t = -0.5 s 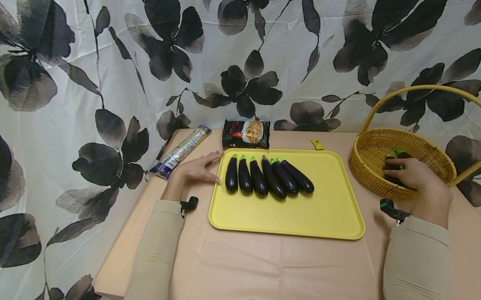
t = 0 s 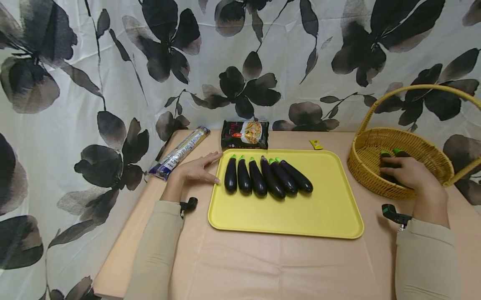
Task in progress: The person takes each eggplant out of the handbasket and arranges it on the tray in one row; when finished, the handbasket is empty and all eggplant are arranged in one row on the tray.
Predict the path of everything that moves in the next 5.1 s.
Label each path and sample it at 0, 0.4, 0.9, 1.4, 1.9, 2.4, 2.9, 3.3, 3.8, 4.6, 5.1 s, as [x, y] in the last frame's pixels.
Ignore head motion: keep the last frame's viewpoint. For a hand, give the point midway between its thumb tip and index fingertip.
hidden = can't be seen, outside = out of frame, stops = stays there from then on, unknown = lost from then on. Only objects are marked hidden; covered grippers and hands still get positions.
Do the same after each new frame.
dark purple eggplant with green stem: [391, 162] [390, 155] [376, 145] [349, 145] [329, 153] [318, 167] [314, 173] [311, 175] stops

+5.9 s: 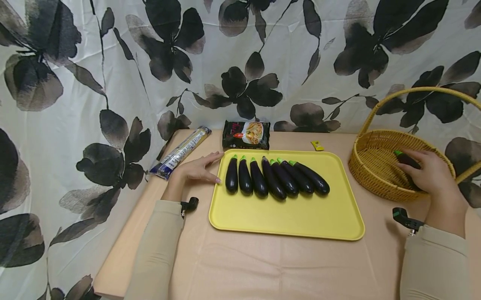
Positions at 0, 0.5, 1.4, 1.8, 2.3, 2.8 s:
dark purple eggplant with green stem: [412, 169] [409, 169] [397, 168] [397, 156] [388, 151] [364, 151]
right hand: [403, 154] [402, 158] [396, 167] [396, 156] [388, 151] [366, 155]

